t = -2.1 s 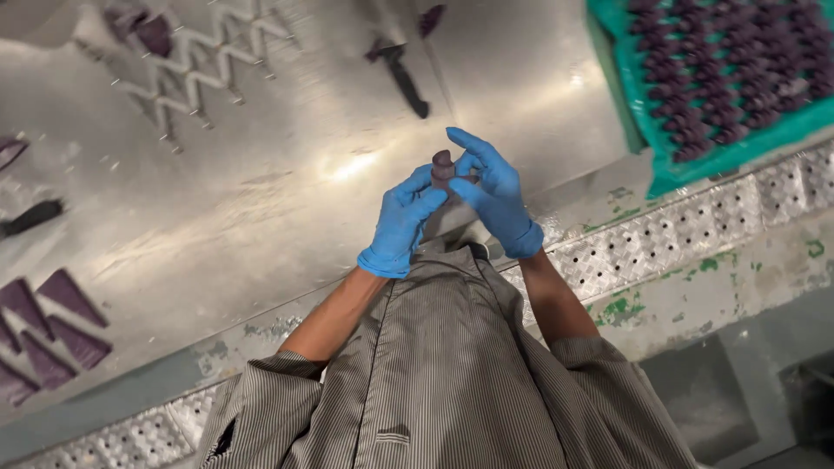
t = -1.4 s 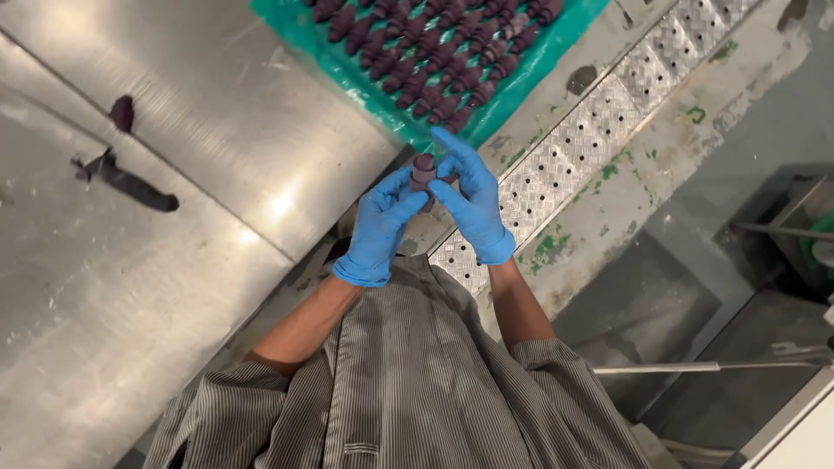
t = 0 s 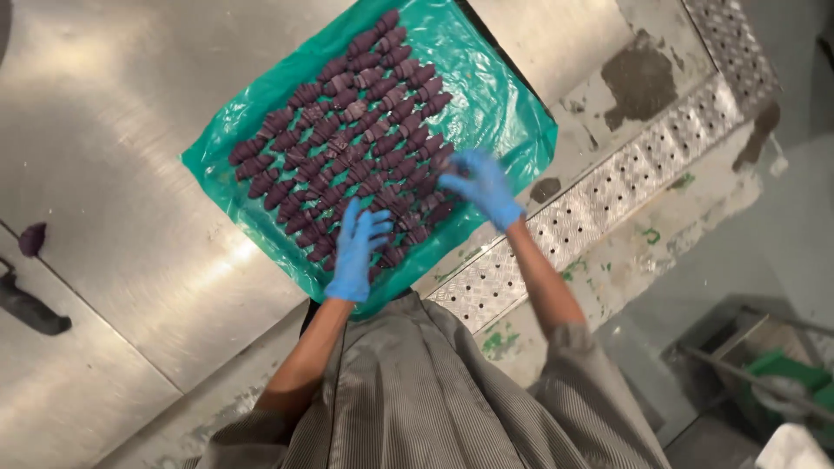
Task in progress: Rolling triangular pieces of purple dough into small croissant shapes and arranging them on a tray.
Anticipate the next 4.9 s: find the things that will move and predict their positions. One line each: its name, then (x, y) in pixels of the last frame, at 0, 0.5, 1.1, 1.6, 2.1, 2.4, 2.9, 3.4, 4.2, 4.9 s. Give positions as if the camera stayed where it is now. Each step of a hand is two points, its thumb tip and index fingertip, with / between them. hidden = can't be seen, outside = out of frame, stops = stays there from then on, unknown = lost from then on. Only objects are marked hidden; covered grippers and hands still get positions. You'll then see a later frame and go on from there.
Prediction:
purple dough croissant: (452, 171) (459, 128) hidden hidden hidden hidden hidden hidden hidden hidden
left hand: (368, 214)/(363, 197) (280, 264)/(282, 251) (233, 306)/(229, 295) (278, 318)/(290, 303) (252, 383)/(245, 376) (248, 386)/(247, 377) (155, 312)/(155, 300) (180, 275)/(183, 255) (265, 255)/(268, 245) (298, 255)/(257, 227)
right hand: (441, 182)/(446, 169) (461, 143)/(459, 124) (542, 116)/(543, 134) (331, 209)/(335, 207) (152, 252)/(146, 238) (129, 284)/(110, 271) (124, 311)/(105, 308) (228, 249)/(234, 249) (230, 200)/(226, 204) (189, 167)/(191, 173)

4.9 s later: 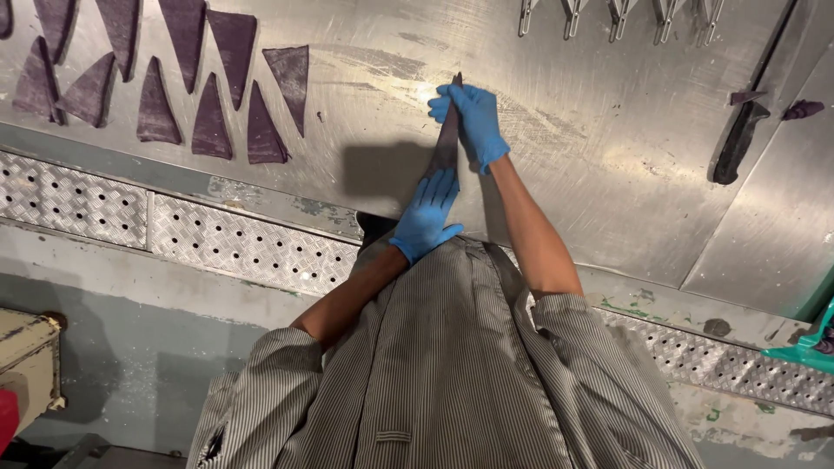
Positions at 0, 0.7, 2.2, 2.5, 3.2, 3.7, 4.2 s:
purple dough piece: (446, 143) (445, 149) (433, 138) stops
left hand: (464, 229)/(454, 180) (423, 213)/(428, 188) (407, 183)/(416, 171) (421, 179)/(416, 168) (419, 178)/(416, 168) stops
right hand: (451, 87)/(440, 91) (477, 115)/(479, 97) (443, 186)/(440, 169) (430, 182)/(436, 170) (430, 176)/(440, 163) (431, 179)/(431, 168) (432, 177)/(431, 159)

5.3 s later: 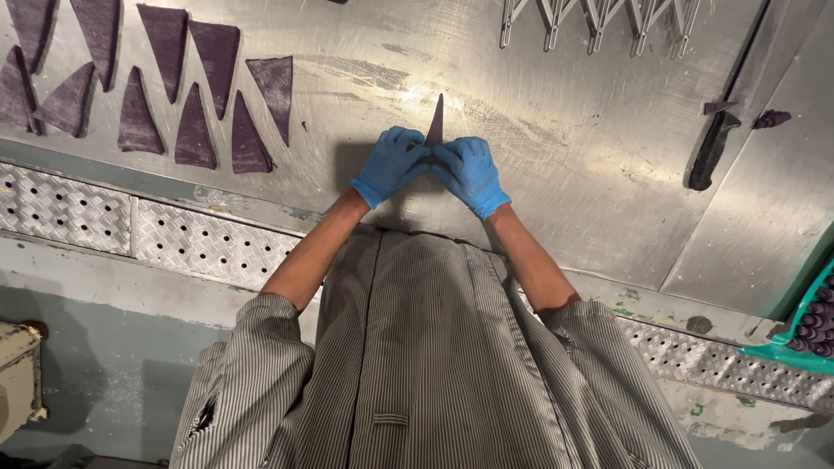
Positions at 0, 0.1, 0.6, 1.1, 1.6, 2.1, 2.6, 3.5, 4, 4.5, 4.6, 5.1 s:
purple dough piece: (434, 137) (434, 138) (438, 138) (436, 137) (434, 136) (393, 214) (322, 274) (501, 411) (553, 359) (624, 283) (624, 279) hidden
left hand: (428, 167)/(427, 150) (430, 167)/(430, 148) (432, 166)/(432, 147) (439, 155)/(456, 132) (412, 147)/(423, 146) (388, 236)/(402, 208) (310, 286)/(333, 250) (485, 405)/(502, 388) (515, 357)/(518, 340) (470, 289)/(475, 280) (458, 280)/(462, 271) (445, 274)/(449, 262)
right hand: (435, 168)/(436, 149) (436, 170)/(437, 150) (439, 168)/(442, 147) (439, 158)/(446, 137) (434, 159)/(441, 110) (399, 233)/(417, 182) (331, 297)/(362, 249) (508, 428)/(543, 407) (555, 362)/(551, 352) (619, 291)/(633, 278) (617, 290)/(630, 275) (647, 297)/(648, 274)

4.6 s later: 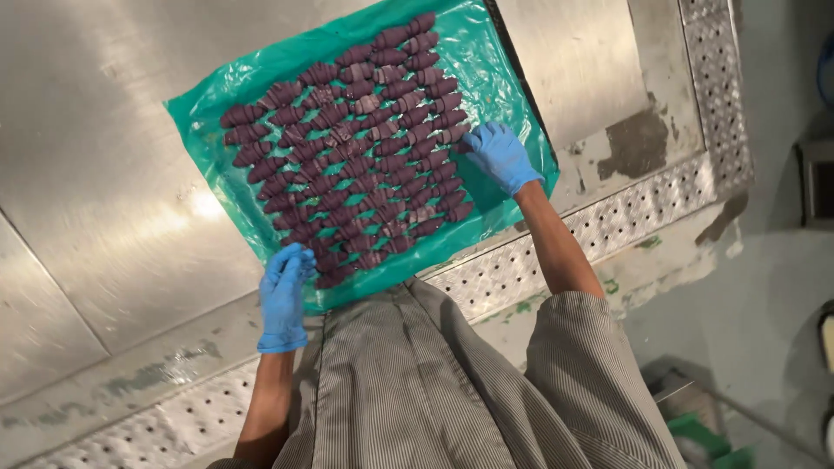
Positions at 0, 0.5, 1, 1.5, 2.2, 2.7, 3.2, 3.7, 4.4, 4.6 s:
left hand: (295, 259)/(298, 247) (270, 263)/(270, 249) (202, 313)/(209, 296) (159, 290)/(156, 292) outside/(17, 215) outside/(10, 101) (27, 126)/(38, 116) (41, 138)/outside (73, 145)/(22, 109) (73, 144)/(23, 108)
right hand: (467, 158)/(465, 137) (495, 145)/(482, 123) (383, 34)/(373, 35) (64, 108)/(61, 101) outside (33, 108)/(45, 111) outside outside outside outside

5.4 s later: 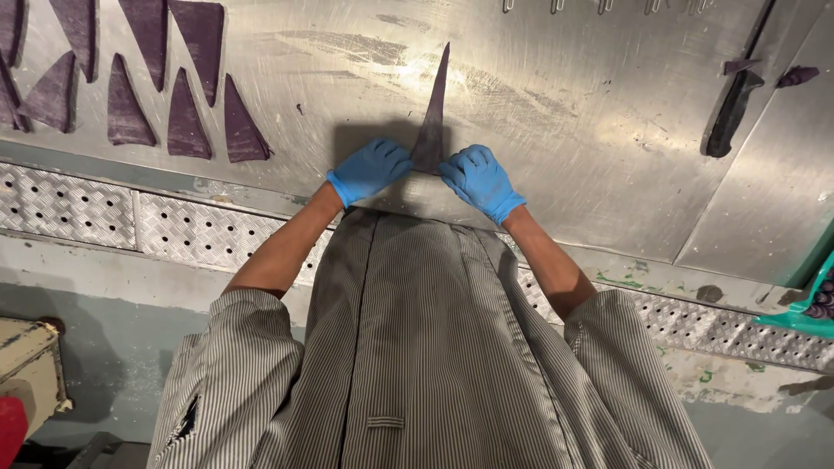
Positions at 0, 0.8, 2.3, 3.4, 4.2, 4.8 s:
left hand: (399, 172)/(405, 162) (427, 158)/(424, 136) (414, 155)/(409, 138) (415, 160)/(414, 146) (423, 162)/(420, 142) (423, 160)/(420, 141)
right hand: (445, 178)/(443, 167) (441, 161)/(443, 152) (426, 157)/(431, 144) (425, 159)/(421, 143) (428, 160)/(429, 144) (426, 160)/(430, 139)

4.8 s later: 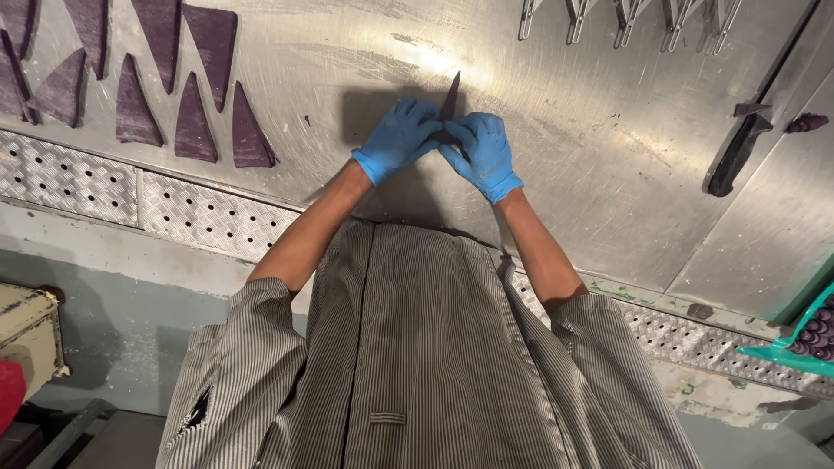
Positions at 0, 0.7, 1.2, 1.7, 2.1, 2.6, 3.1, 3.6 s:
purple dough piece: (447, 117) (449, 105) (475, 123) (503, 153) (521, 166) (537, 177) (543, 180) (521, 183)
left hand: (440, 146)/(438, 126) (450, 117)/(452, 97) (457, 137)/(470, 118) (489, 171)/(504, 136) (503, 182)/(521, 150) (521, 190)/(538, 152) (524, 188)/(546, 171) (503, 174)/(518, 125)
right hand: (443, 146)/(449, 125) (455, 122)/(495, 72) (476, 144)/(496, 77) (513, 170)/(542, 107) (524, 180)/(565, 119) (547, 190)/(589, 139) (555, 195)/(596, 147) (522, 204)/(522, 160)

